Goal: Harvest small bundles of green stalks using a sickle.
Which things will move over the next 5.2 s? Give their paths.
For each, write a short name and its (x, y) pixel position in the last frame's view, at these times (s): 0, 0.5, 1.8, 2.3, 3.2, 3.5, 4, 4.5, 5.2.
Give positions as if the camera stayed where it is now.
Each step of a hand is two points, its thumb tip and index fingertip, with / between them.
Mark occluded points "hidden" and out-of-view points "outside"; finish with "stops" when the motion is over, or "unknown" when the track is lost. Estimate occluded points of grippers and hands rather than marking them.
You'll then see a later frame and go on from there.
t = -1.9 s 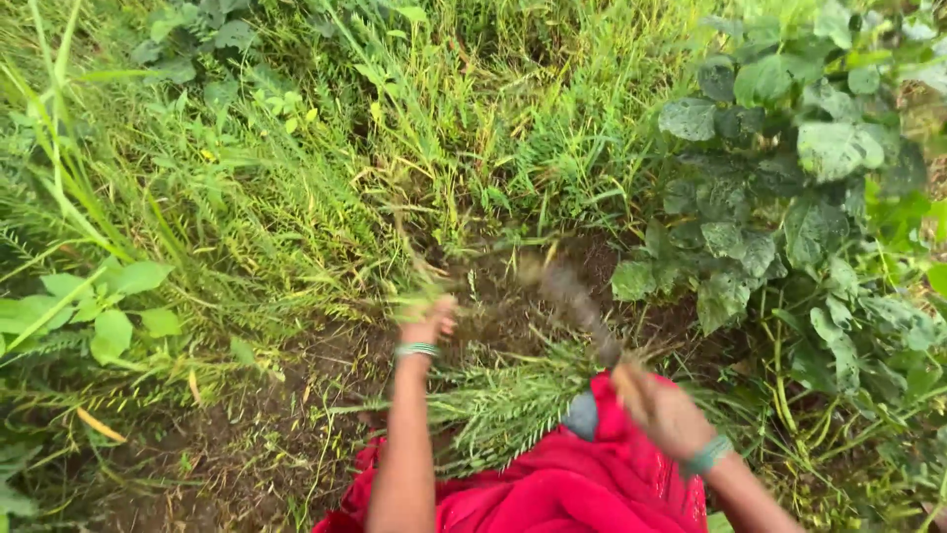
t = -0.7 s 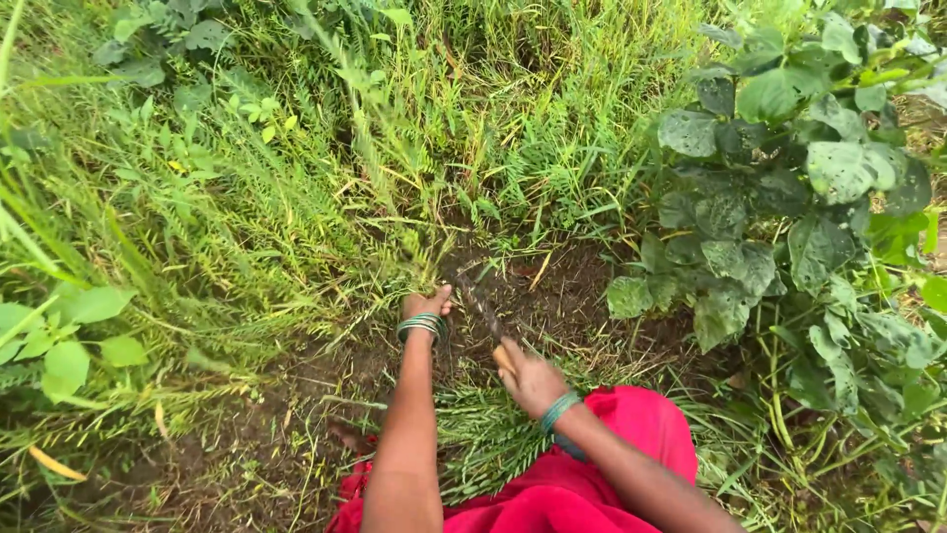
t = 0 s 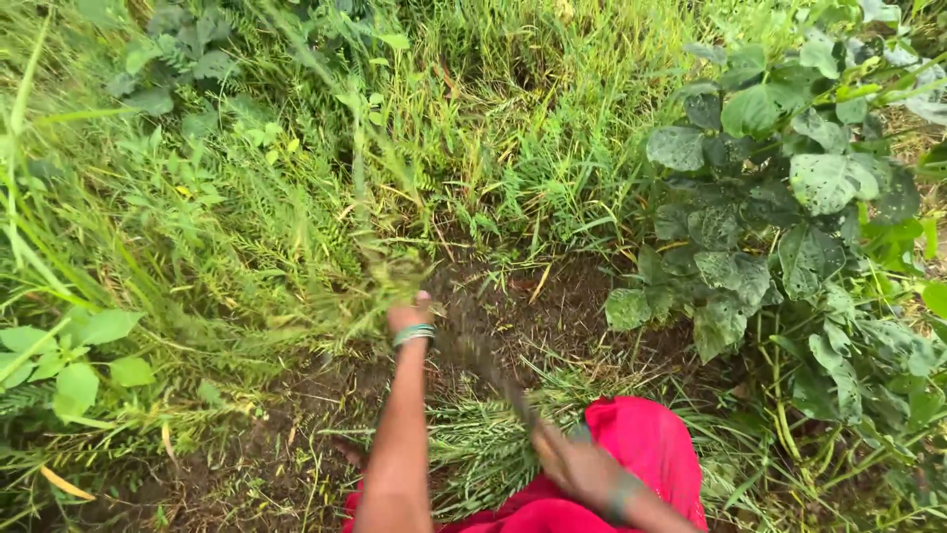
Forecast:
sickle with wooden handle: (503, 385) (498, 360) (454, 336) (461, 335) (454, 359) (535, 387) (503, 397) (483, 371) (456, 372)
small bundle of green stalks: (370, 244) (244, 370) (290, 342) (299, 336) (298, 320) (270, 373) (263, 334) (277, 365) (290, 366)
left hand: (424, 290)/(407, 302) (329, 358)/(345, 357) (414, 322)/(412, 335) (414, 325)/(411, 338) (403, 311)/(400, 346) (365, 345)/(384, 357) (358, 317)/(367, 331) (382, 379)/(387, 402) (394, 343)/(405, 356)
right hand: (545, 462)/(539, 429) (528, 437)/(510, 382) (475, 393)/(475, 357) (485, 384)/(482, 348) (481, 422)/(478, 390) (576, 472)/(571, 423) (547, 476)/(540, 428) (495, 435)/(498, 394) (480, 443)/(481, 402)

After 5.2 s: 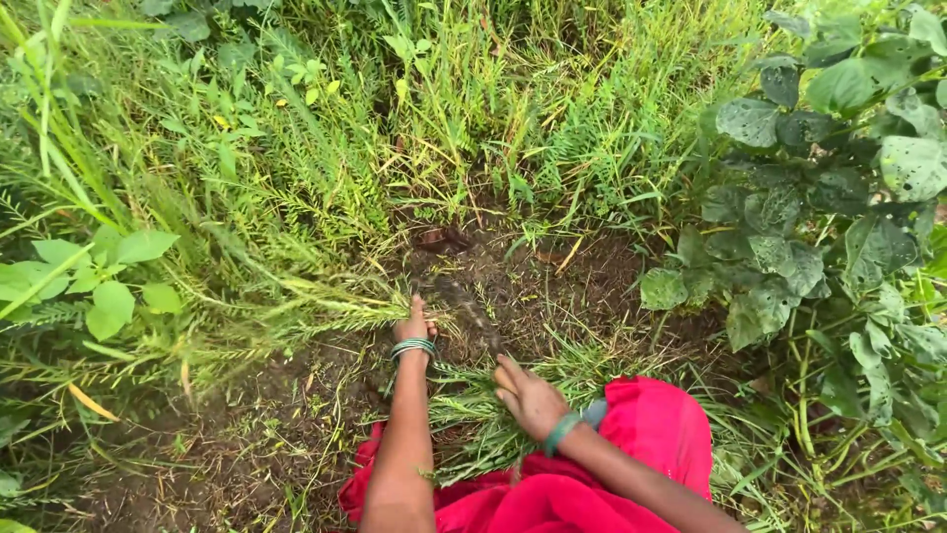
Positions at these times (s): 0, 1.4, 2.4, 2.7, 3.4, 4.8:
sickle with wooden handle: (481, 323) (466, 359) (466, 346) (451, 339) (439, 365) (456, 299)
small bundle of green stalks: (318, 305) (325, 288) (204, 279) (300, 314) (377, 272) (276, 286)
left hand: (419, 294)/(428, 309) (420, 318)/(407, 330) (328, 300)/(351, 302) (397, 329)/(397, 339) (410, 313)/(403, 313) (389, 304)/(392, 318)
right hand: (499, 392)/(503, 353) (482, 418)/(481, 381) (493, 410)/(488, 371) (463, 397)/(465, 359) (451, 418)/(450, 372) (478, 352)/(472, 316)

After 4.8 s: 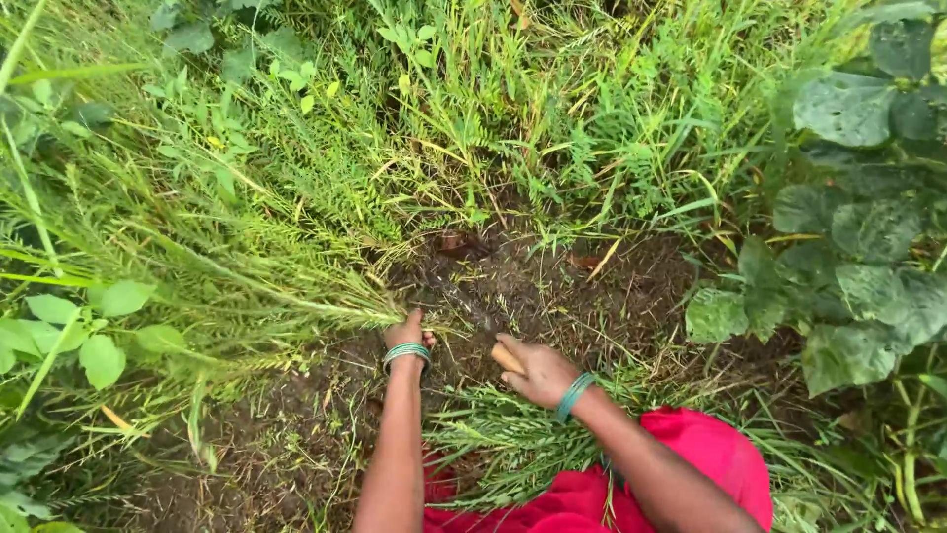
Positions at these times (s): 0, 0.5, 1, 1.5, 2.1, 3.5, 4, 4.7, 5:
sickle with wooden handle: (481, 318) (471, 307) (472, 306) (463, 310) (496, 297) (493, 286) (490, 289) (466, 293) (452, 289)
small bundle of green stalks: (303, 296) (273, 322) (297, 312) (302, 266) (247, 286) (292, 274) (305, 238) (326, 232) (348, 191)
left hand: (418, 311)/(422, 324) (373, 330)/(373, 345) (405, 319)/(407, 329) (413, 280)/(372, 293) (347, 281)/(348, 304) (397, 273)/(387, 287) (410, 270)/(400, 282) (426, 257)/(406, 264) (414, 242)/(391, 248)
right hand: (504, 379)/(499, 336) (494, 370)/(496, 340) (496, 364)/(500, 335) (478, 365)/(483, 345) (528, 359)/(522, 333) (506, 336)/(513, 309) (502, 341)/(511, 312) (480, 343)/(484, 328) (460, 333)/(468, 312)

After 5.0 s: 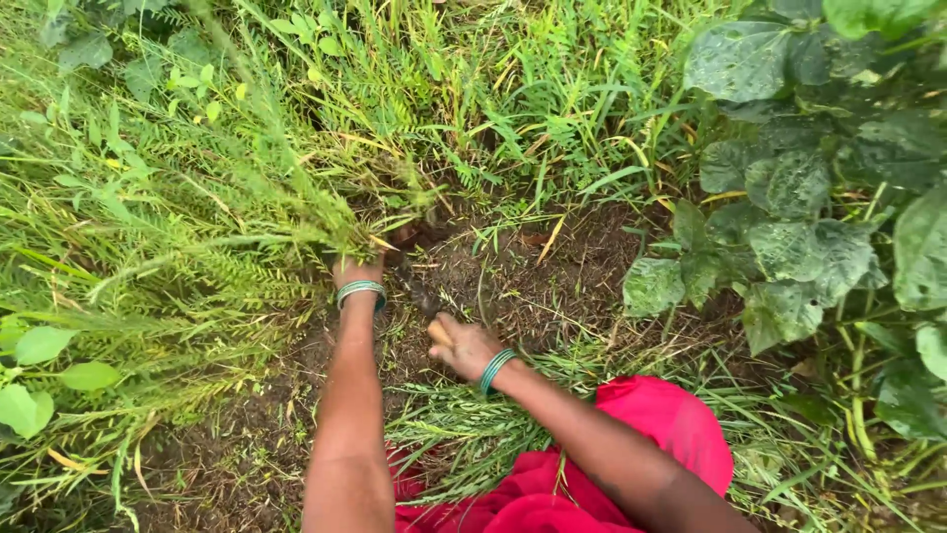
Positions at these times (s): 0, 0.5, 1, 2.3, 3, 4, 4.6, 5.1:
sickle with wooden handle: (422, 301) (453, 328) (458, 314) (405, 331) (445, 336) (410, 315) (398, 326) (501, 348)
small bundle of green stalks: (303, 207) (185, 295) (217, 413) (305, 237) (249, 244) (237, 321) (316, 219) (214, 344)
left hand: (382, 251)/(359, 260) (289, 280)/(303, 284) (314, 370)/(329, 380) (374, 289)/(358, 306) (326, 306)/(320, 320) (347, 301)/(345, 311) (356, 288)/(348, 292) (312, 321)/(315, 330)
right hand: (435, 346)/(442, 321) (501, 383)/(497, 359) (491, 371)/(490, 331) (432, 376)/(426, 336) (503, 394)/(491, 358) (438, 369)/(436, 326) (417, 368)/(412, 326) (549, 426)/(544, 377)

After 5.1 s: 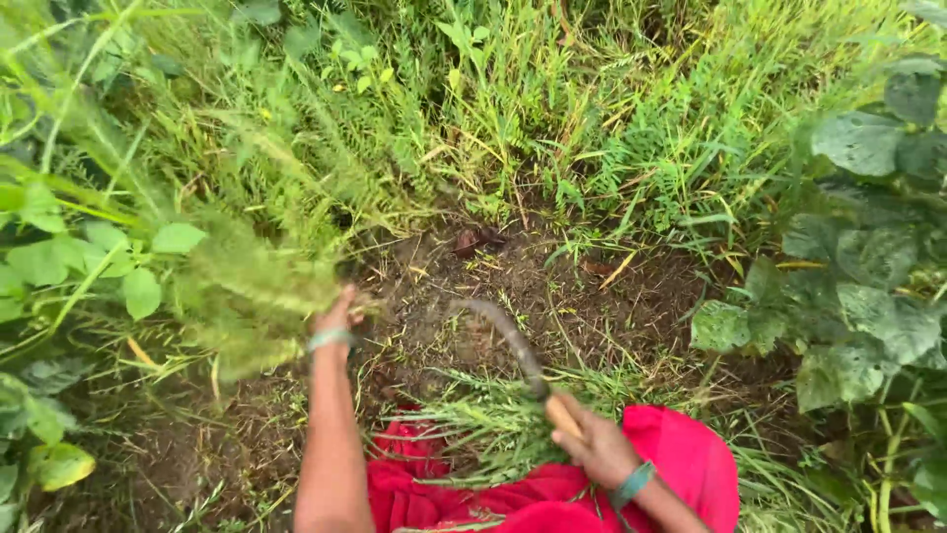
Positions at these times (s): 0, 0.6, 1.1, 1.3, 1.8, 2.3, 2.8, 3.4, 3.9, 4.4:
sickle with wooden handle: (524, 355) (460, 291) (438, 296) (438, 311) (432, 319) (456, 327) (517, 334) (447, 320) (436, 330) (432, 356)
small bundle of green stalks: (259, 281) (278, 293) (279, 300) (294, 260) (371, 203) (372, 189) (467, 204) (309, 259) (366, 234) (365, 240)
left hand: (352, 286)/(349, 295) (401, 305)/(398, 309) (387, 293)/(375, 319) (391, 282)/(355, 302) (395, 278)/(378, 277) (388, 268)/(383, 270) (445, 264)/(438, 267) (397, 300)/(367, 319) (407, 291)/(389, 297) (393, 307)/(382, 312)
right hand: (553, 440)/(557, 394) (472, 355)/(484, 317) (457, 347)/(463, 309) (464, 362)/(460, 319) (453, 376)/(453, 333) (494, 394)/(493, 353) (532, 381)/(536, 340) (473, 378)/(474, 335) (458, 384)/(457, 343) (457, 403)/(456, 361)

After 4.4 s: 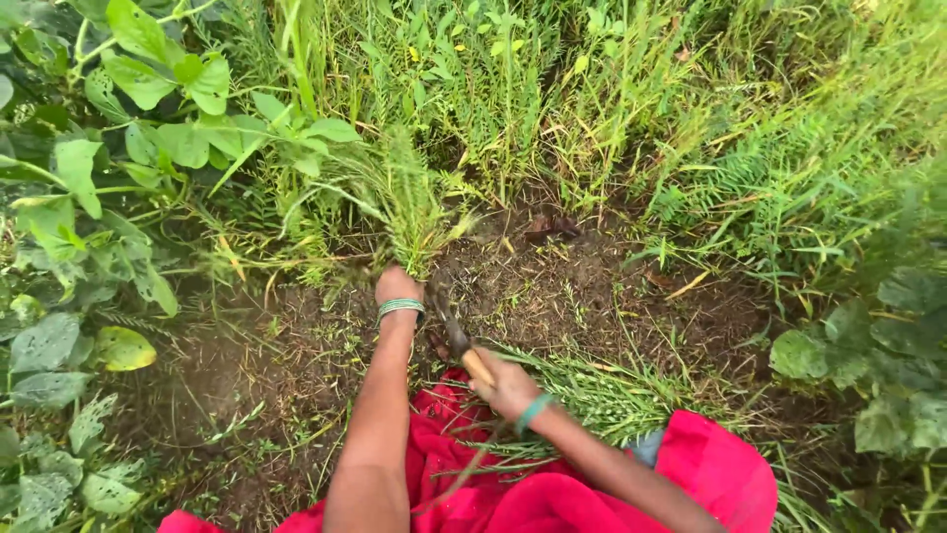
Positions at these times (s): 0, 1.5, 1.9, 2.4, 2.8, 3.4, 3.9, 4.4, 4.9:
sickle with wooden handle: (456, 335) (429, 303) (450, 349) (441, 307) (423, 299) (472, 338) (464, 278) (453, 286) (442, 295)
small bundle of green stalks: (407, 210) (358, 193) (402, 197) (235, 273) (267, 238) (326, 171) (350, 203) (381, 183) (382, 179)
left hand: (418, 282)/(406, 284) (400, 267)/(370, 260) (396, 266)/(389, 271) (319, 279)/(312, 285) (363, 272)/(349, 273) (375, 240)/(370, 251) (409, 256)/(390, 267) (428, 241)/(404, 242) (419, 253)/(400, 257)
right hand: (472, 385)/(477, 345) (446, 360)/(451, 322) (482, 418)/(484, 376) (460, 377)/(467, 338) (437, 359)/(444, 319) (498, 418)/(501, 377) (477, 338)/(489, 301) (458, 332)/(465, 296) (457, 347)/(465, 311)

